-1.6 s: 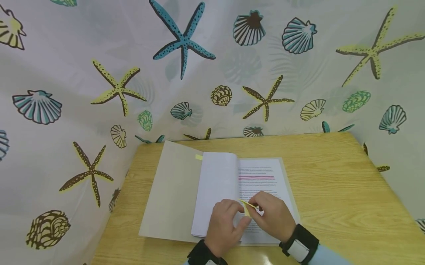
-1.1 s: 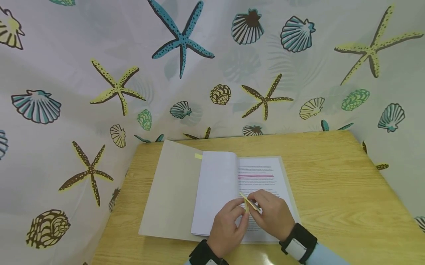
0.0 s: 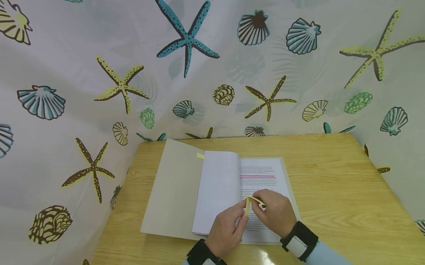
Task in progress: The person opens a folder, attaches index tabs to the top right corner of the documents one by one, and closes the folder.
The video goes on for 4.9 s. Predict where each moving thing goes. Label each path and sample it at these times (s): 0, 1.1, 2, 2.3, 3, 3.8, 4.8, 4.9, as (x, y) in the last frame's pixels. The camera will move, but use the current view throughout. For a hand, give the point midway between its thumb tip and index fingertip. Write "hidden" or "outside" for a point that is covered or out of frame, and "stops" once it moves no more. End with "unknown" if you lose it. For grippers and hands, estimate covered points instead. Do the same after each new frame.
yellow index tab pad: (256, 199) (265, 189) (301, 188) (300, 189) (302, 191) (302, 191) hidden hidden
yellow index tab: (248, 207) (248, 208) (243, 207) (243, 208) (251, 205) (248, 210) (271, 181) (271, 178)
left hand: (243, 214) (242, 214) (237, 214) (238, 215) (245, 212) (248, 207) (260, 221) (261, 223)
right hand: (253, 195) (262, 186) (301, 188) (300, 188) (249, 206) (249, 208) (265, 177) (266, 174)

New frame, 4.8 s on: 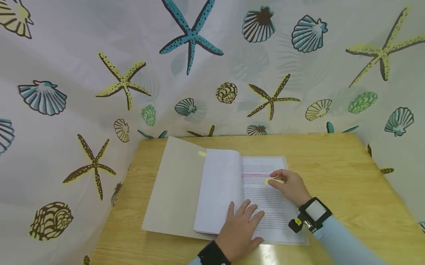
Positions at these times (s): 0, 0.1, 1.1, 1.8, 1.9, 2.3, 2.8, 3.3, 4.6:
yellow index tab: (274, 181) (273, 177) (275, 163) (278, 162) (278, 162) (278, 162) (278, 162) (278, 162) hidden
right hand: (267, 176) (268, 174) (271, 161) stops

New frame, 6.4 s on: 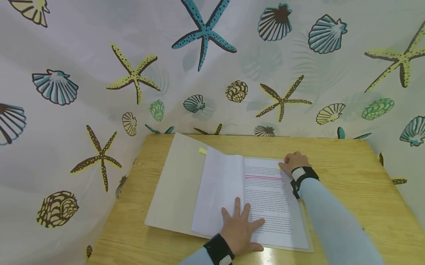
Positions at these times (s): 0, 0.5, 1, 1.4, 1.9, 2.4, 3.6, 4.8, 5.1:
yellow index tab: (280, 167) (282, 167) (284, 167) (290, 166) stops
left hand: (264, 229) (263, 229) (263, 229) (262, 227) (232, 225) (222, 225) unknown
right hand: (281, 162) (281, 164) (284, 161) (282, 182) (289, 204) (286, 206) (286, 209) (297, 208) (291, 203)

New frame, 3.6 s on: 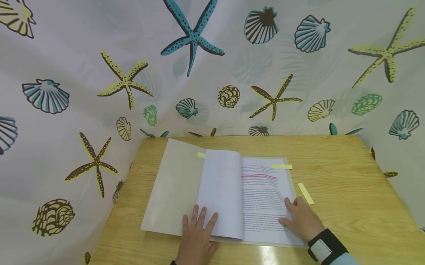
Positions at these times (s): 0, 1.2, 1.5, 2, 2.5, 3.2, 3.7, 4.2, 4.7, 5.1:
page with pink highlight: (267, 197) (268, 196) (267, 198) (256, 194) (228, 186) (218, 192) stops
right hand: (281, 206) (291, 204) (285, 199) (263, 192) (246, 201) (237, 206) (234, 205) (235, 205) (296, 189) (305, 196)

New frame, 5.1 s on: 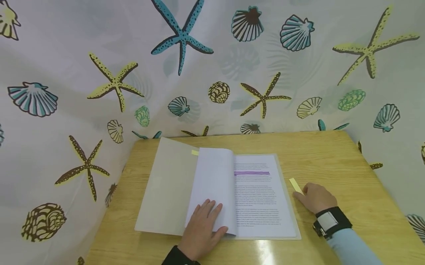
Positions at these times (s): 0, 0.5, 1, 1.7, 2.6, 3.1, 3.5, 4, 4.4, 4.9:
yellow index tab pad: (297, 187) (295, 187) (292, 184) (243, 203) (239, 205) (240, 204) (245, 203) (242, 201) (243, 196) (252, 195)
yellow index tab: hidden hidden hidden hidden hidden hidden (246, 209) (238, 204) (239, 205) (236, 201)
left hand: (225, 212) (223, 211) (223, 210) (240, 202) (239, 202) (239, 202) (241, 202) (243, 209) (236, 208) (230, 204)
right hand: (297, 190) (296, 191) (291, 184) (246, 202) (245, 201) (247, 197) (243, 201) (240, 200) (244, 195) (251, 192)

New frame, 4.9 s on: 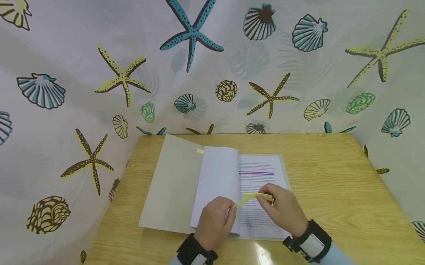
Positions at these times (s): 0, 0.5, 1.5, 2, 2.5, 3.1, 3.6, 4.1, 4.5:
yellow index tab pad: (260, 196) (266, 192) (300, 187) (301, 189) stops
yellow index tab: (242, 202) (232, 198) (227, 198) (227, 198) (228, 198) (244, 197) (249, 196) (247, 200) (247, 199)
left hand: (235, 204) (227, 203) (220, 204) (221, 203) (223, 203) (238, 202) (241, 198) (247, 198) (247, 196)
right hand: (257, 193) (264, 190) (301, 188) (302, 190) (289, 185) (246, 197) (246, 197) (248, 202) (250, 199)

